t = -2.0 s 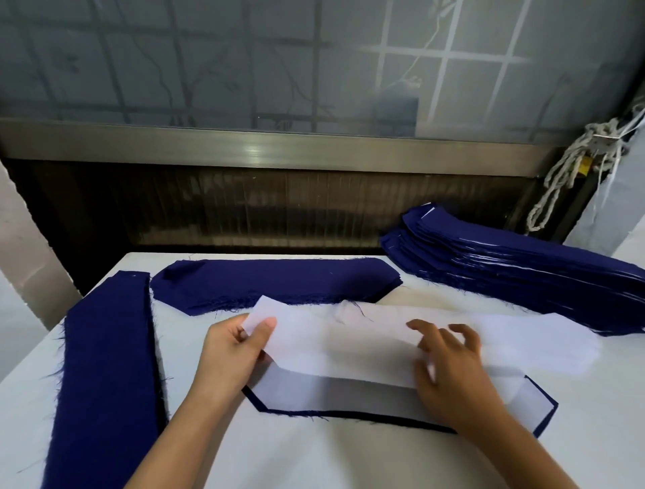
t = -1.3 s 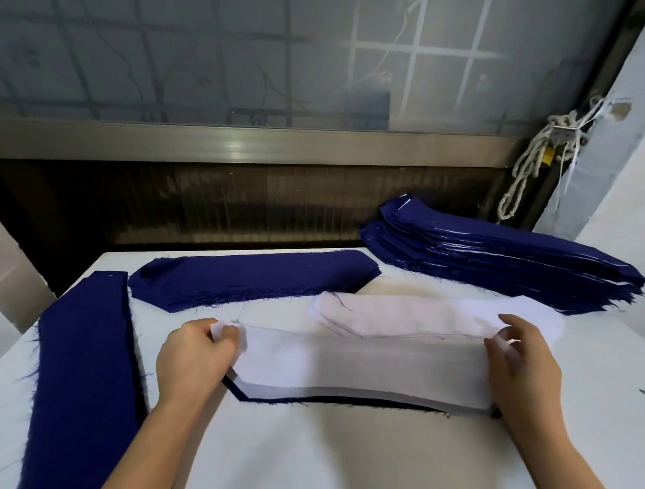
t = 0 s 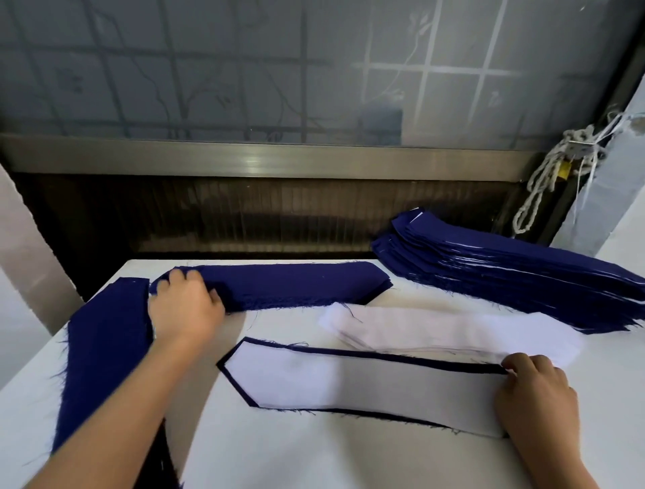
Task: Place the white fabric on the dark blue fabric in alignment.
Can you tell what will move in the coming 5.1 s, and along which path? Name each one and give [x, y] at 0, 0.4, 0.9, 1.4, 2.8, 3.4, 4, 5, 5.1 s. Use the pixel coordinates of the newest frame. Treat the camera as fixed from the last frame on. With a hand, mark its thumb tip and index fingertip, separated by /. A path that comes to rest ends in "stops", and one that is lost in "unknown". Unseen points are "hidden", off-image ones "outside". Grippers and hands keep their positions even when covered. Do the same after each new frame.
dark blue fabric strip: [274, 283] [278, 284] [290, 283] [306, 283] [375, 368] [373, 384] [373, 385] [365, 387] [349, 396]
left hand: [209, 290]/[192, 284] [183, 277]/[173, 272] [209, 289]/[215, 271] [253, 271]/[266, 256] [228, 332]/[206, 369] [234, 347]/[228, 366] [229, 346]/[232, 350] [224, 351]/[218, 344] [199, 344]/[197, 340]
right hand: [522, 403]/[512, 376] [519, 396]/[509, 375] [508, 390]/[506, 380] [498, 366]/[502, 359] [525, 362]/[522, 337] [516, 382]/[510, 356] [525, 388]/[514, 370] [499, 385]/[499, 362] [481, 393]/[479, 369]

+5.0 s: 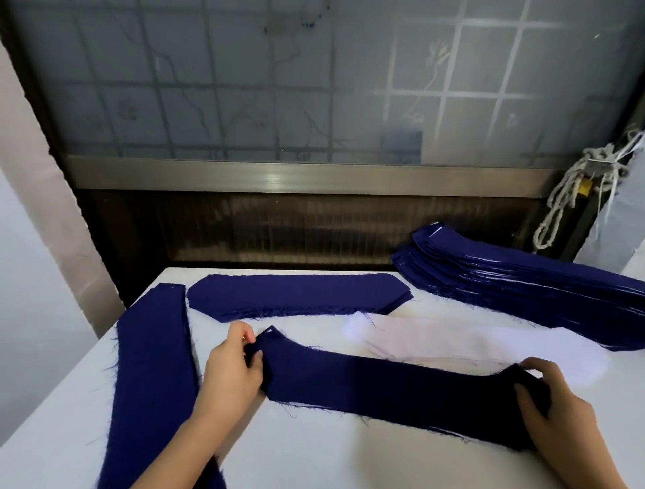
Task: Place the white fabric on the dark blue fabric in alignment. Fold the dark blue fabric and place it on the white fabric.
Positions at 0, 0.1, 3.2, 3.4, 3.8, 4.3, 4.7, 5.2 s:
dark blue fabric strip: [388, 391] [370, 399] [140, 378] [152, 377] [200, 357] stops
dark blue fabric strip: [300, 294] [300, 294] [300, 294] [300, 294] [300, 294] [309, 290] stops
left hand: [256, 352]/[253, 344] [234, 344]/[235, 340] [195, 328]/[181, 307] [196, 324]/[181, 305] [224, 285]/[216, 284] [238, 307]/[240, 309] [248, 301]/[234, 278] [247, 297]/[247, 286]
right hand: [520, 395]/[519, 372] [502, 401]/[500, 377] unknown

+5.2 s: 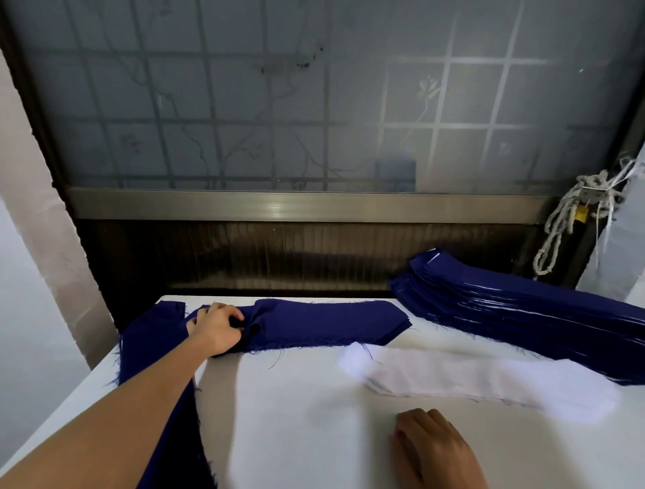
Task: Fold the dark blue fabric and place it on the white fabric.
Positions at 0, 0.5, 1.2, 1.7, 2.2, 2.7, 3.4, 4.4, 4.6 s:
dark blue fabric strip: [307, 322] [319, 324] [356, 431] [397, 420] [401, 437] [400, 431] [386, 429] [371, 420] [372, 421]
left hand: [241, 327]/[242, 315] [303, 347]/[296, 345] [302, 403]/[291, 393] [285, 364]/[275, 382] [276, 366]/[271, 373] [276, 376]/[270, 374] [289, 374]/[281, 393] [297, 378]/[285, 397] [297, 379]/[285, 397]
right hand: [396, 456]/[404, 450] [397, 451]/[402, 446] [404, 422]/[399, 433] [527, 410]/[552, 400] [535, 423]/[542, 391] [554, 449]/[539, 413] [479, 420]/[476, 413] [392, 369]/[398, 370] [395, 365]/[396, 364]

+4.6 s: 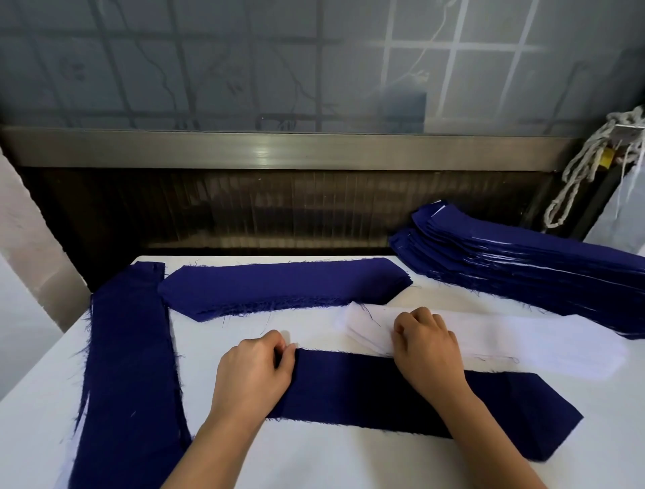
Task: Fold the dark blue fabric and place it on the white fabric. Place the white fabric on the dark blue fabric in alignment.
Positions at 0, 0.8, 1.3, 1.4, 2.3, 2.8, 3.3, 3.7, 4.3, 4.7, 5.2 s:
dark blue fabric strip: [383, 395] [390, 396] [405, 430] stops
white fabric strip: [482, 339] [485, 337] [468, 339] [453, 344] [435, 351] [439, 351] [438, 358] [398, 357] [411, 371] [399, 388] [398, 391]
left hand: [291, 342]/[278, 362] [288, 338]/[278, 358] [292, 320]/[318, 355] [281, 314]/[320, 352] [323, 348]/[277, 362] [306, 338]/[306, 339] [285, 324]/[286, 345] [254, 318]/[267, 336] [245, 321]/[256, 329] [255, 338]/[258, 345] [247, 352]/[253, 362]
right hand: [397, 325]/[397, 324] [418, 315]/[411, 324] [385, 333]/[381, 339] [365, 346]/[362, 350] [350, 360]/[348, 343] [344, 362]/[364, 353] [355, 354]/[380, 368] [446, 382]/[446, 378] [554, 374]/[563, 362] [541, 392]/[542, 374] [551, 399]/[558, 380]

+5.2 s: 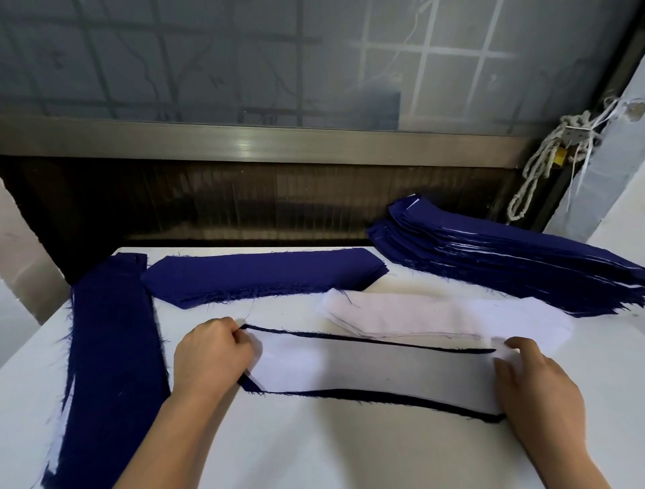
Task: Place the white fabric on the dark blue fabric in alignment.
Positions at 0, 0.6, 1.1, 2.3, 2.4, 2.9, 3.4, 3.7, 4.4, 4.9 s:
dark blue fabric strip: [265, 273] [265, 273] [265, 273] [274, 273] [274, 274] [274, 274] [276, 273] [280, 270] [315, 289] [323, 318]
left hand: [231, 335]/[237, 344] [233, 328]/[230, 350] [246, 326]/[228, 350] [187, 273]/[173, 273] [181, 273]/[177, 278] [176, 272]/[174, 274] [200, 281]/[204, 283] [214, 272]/[187, 240] [291, 337]/[295, 318] [241, 291]/[250, 282]
right hand: [506, 368]/[512, 351] [510, 372]/[512, 355] [512, 375]/[511, 355] [504, 380]/[508, 362] [504, 380]/[509, 363] [503, 380]/[507, 365] [501, 382]/[505, 363] [499, 381]/[509, 358] [342, 356]/[344, 296] [411, 336]/[407, 336]

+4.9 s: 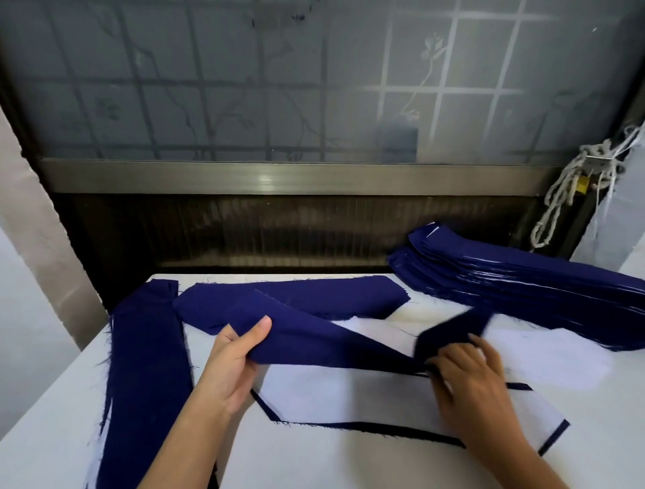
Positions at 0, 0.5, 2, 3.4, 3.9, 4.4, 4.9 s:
dark blue fabric strip: [398, 431] [398, 431] [409, 445] hidden hidden hidden hidden
white fabric strip: [401, 399] [401, 399] [356, 440] outside hidden hidden hidden
dark blue fabric strip: [348, 348] [397, 386] [400, 404] [166, 410] [151, 401] [165, 410] [165, 410]
left hand: [270, 320]/[277, 311] [267, 345]/[265, 354] [262, 357]/[258, 344] [138, 307]/[121, 285] [165, 308]/[161, 272] [211, 292]/[201, 285] [229, 311]/[229, 314]
right hand: [436, 368]/[432, 368] [536, 390]/[546, 370] [535, 393]/[533, 381] outside/[165, 484] unknown

